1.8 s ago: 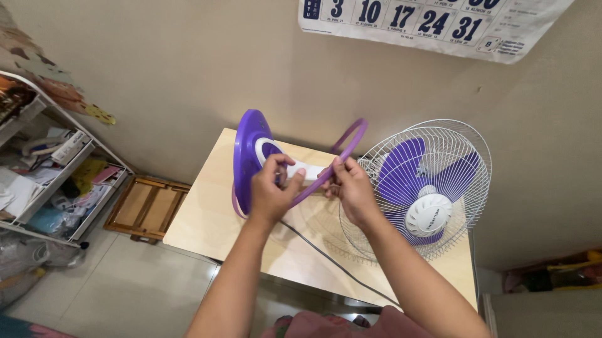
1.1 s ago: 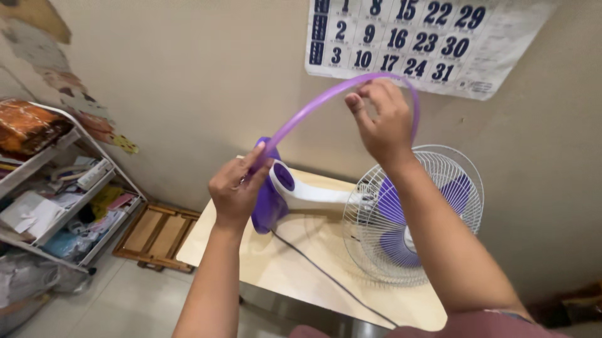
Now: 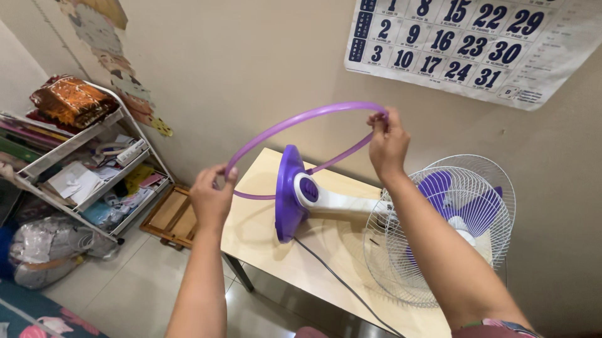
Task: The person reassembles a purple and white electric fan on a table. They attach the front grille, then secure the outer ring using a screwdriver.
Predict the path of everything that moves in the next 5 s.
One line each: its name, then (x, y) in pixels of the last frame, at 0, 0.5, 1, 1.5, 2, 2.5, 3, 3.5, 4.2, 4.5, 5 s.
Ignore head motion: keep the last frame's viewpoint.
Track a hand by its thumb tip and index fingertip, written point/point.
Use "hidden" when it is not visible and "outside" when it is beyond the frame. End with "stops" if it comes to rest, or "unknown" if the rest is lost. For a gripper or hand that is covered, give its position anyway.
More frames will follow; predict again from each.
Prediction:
purple plastic outer ring: (306, 115) (289, 187) (497, 5) (516, 75) (405, 81) (412, 135) (533, 117) (555, 130) (554, 150) (553, 160) (549, 183)
white wire front grille: (440, 237) (440, 237) (440, 237) (440, 237) (440, 237) (531, 303) (508, 304) (540, 300) (492, 246) stops
small blue screwdriver: hidden hidden (188, 133) (226, 146) (267, 160) (315, 168) (373, 178) (378, 196) hidden hidden hidden
left hand: (234, 171)/(225, 167) (242, 172)/(247, 169) (209, 112)/(215, 117) (329, 184)/(318, 168) (280, 135)/(279, 127) (306, 145)/(295, 148) (400, 155)/(393, 156) (397, 181)/(392, 194) (425, 202)/(410, 201) (433, 213)/(417, 210) (449, 224)/(418, 210)
right hand: (377, 116)/(375, 111) (346, 140)/(337, 132) (487, 68)/(506, 34) outside (498, 183)/(487, 168) (493, 224)/(489, 202) (488, 227)/(485, 228) (512, 213)/(510, 219) (478, 161)/(487, 181) (484, 190)/(483, 174) (546, 166)/(513, 164)

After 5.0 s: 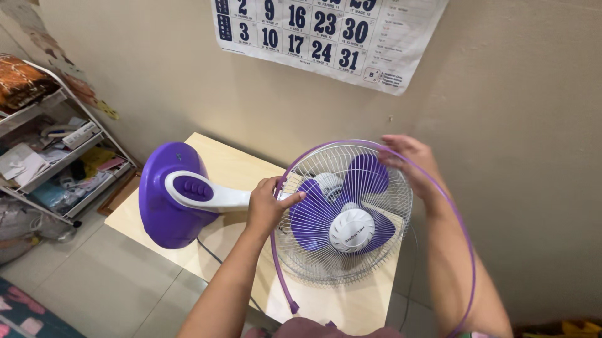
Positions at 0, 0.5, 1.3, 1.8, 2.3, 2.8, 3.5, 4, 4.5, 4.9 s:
purple plastic outer ring: (400, 156) (409, 160) (372, 140) (376, 138) (374, 137) (377, 141) (374, 137) (369, 138) (377, 135) (382, 134)
white wire front grille: (345, 218) (345, 219) (349, 212) (352, 209) (352, 211) (351, 213) (339, 206) stops
purple and white fan body: (243, 199) (242, 199) (249, 198) (251, 198) (251, 201) (252, 201) (239, 190) (236, 185) stops
left hand: (304, 196)/(284, 183) (304, 193)/(282, 180) (314, 178)/(292, 166) (316, 175)/(294, 163) (319, 175)/(296, 162) (318, 177)/(296, 163) (309, 167)/(290, 155) stops
right hand: (394, 138)/(383, 138) (444, 184)/(437, 173) (407, 178)/(408, 179) (410, 190)/(409, 185) (411, 191)/(410, 189) (412, 193)/(410, 191) (408, 197)/(405, 196) (406, 197)/(401, 195) (405, 190)/(403, 195) (414, 187)/(411, 188)

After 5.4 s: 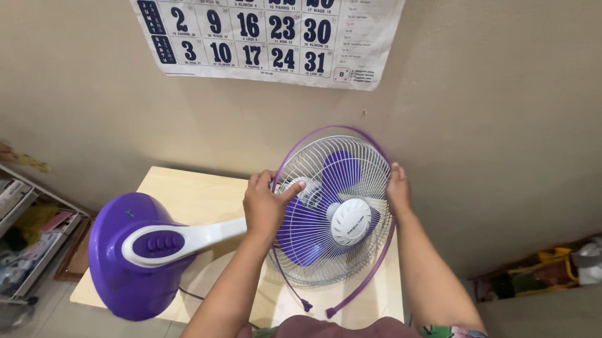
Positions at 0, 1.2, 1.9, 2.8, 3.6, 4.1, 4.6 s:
purple plastic outer ring: (357, 131) (342, 141) (344, 132) (340, 132) (327, 131) (336, 131) (350, 132)
white wire front grille: (340, 214) (339, 212) (347, 207) (332, 210) stops
purple and white fan body: (235, 227) (207, 227) (207, 227) (207, 227) (219, 226) (227, 220) (231, 217)
small blue screwdriver: hidden hidden (233, 241) (234, 257) stops
left hand: (304, 184)/(278, 180) (233, 209)/(236, 213) (246, 250)/(241, 239) (302, 257)/(251, 240) (297, 250)/(252, 236) (296, 248)/(253, 236) (294, 246)/(262, 240)
right hand: (396, 165)/(393, 166) (395, 167)/(388, 174) (399, 168)/(391, 169) (390, 169)/(384, 171) (390, 165)/(384, 166) (384, 170)/(379, 166) (386, 193)/(381, 183)

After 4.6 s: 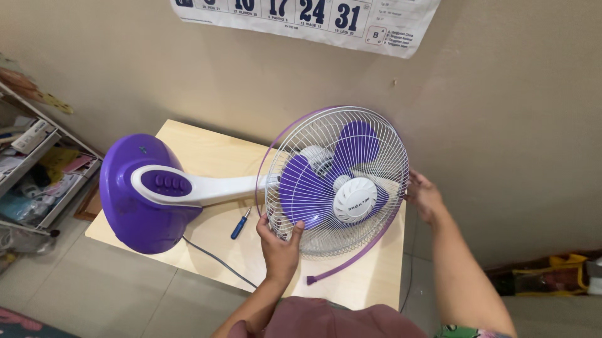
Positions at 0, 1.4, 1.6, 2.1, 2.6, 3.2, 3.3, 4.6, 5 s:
purple plastic outer ring: (376, 112) (393, 124) (392, 123) (392, 121) (393, 120) (389, 124) (389, 122) (386, 111) (388, 110)
purple and white fan body: (240, 186) (237, 191) (236, 193) (236, 192) (235, 189) (233, 193) (233, 193) (239, 194) (238, 198)
left hand: (302, 224)/(270, 213) (305, 219)/(273, 213) (305, 219)/(274, 212) (306, 218)/(275, 211) (305, 218)/(271, 209) (301, 221)/(269, 213) (300, 220)/(267, 213) (347, 280)/(339, 290) (326, 260)/(317, 253)
right hand: (407, 181)/(403, 170) (385, 224)/(389, 211) (385, 227)/(388, 212) (381, 231)/(386, 213) (382, 229)/(385, 215) (414, 153)/(403, 147) (412, 150)/(401, 144) (395, 153)/(405, 142) (397, 150)/(406, 140)

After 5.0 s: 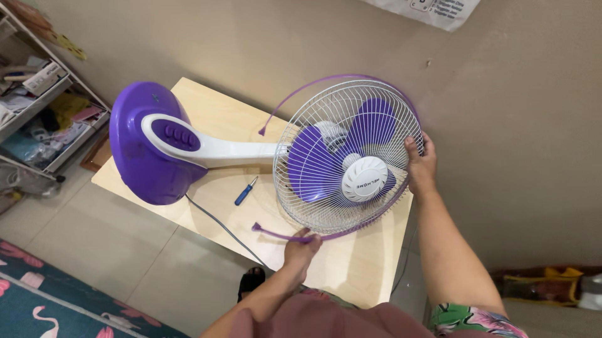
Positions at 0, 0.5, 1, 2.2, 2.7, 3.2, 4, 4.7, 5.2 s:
purple plastic outer ring: (404, 97) (405, 97) (406, 101) (409, 105) (408, 104) (405, 104) (405, 103) (401, 108) (400, 108)
left hand: (318, 238)/(310, 232) (311, 228)/(306, 219) (309, 228)/(303, 219) (307, 226)/(300, 216) (306, 226)/(300, 215) (299, 223)/(294, 219) (287, 216)/(285, 204) (280, 213)/(280, 203) (280, 213)/(281, 203)
right hand: (408, 138)/(418, 131) (408, 139)/(412, 138) (409, 139)/(412, 135) (414, 149)/(414, 145) (425, 158)/(416, 152) (420, 161)/(413, 152) (423, 137)/(412, 129) (415, 121)/(408, 120) (411, 118)/(404, 115)

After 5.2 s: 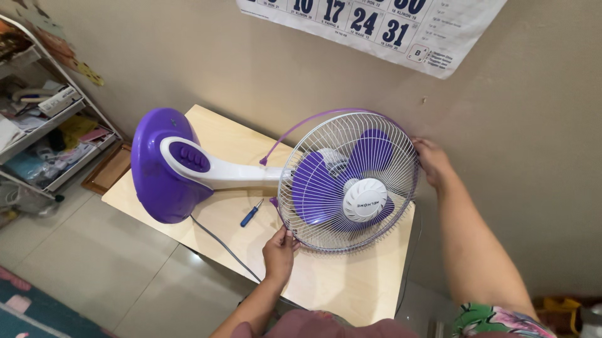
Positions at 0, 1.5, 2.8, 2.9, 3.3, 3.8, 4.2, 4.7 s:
purple plastic outer ring: (404, 132) (396, 128) (388, 125) (385, 125) (377, 122) (379, 120) (382, 122) (386, 122)
left hand: (290, 231)/(290, 221) (289, 231)/(292, 221) (287, 225)/(285, 213) (286, 221)/(285, 212) (285, 217)/(283, 209) (287, 211)/(282, 201) (284, 206)/(280, 199) (283, 201)/(279, 193)
right hand: (415, 142)/(408, 139) (397, 124)/(392, 122) (307, 140)/(309, 136) (289, 161)/(291, 157) (283, 194)/(279, 188) (286, 196)/(282, 194) stops

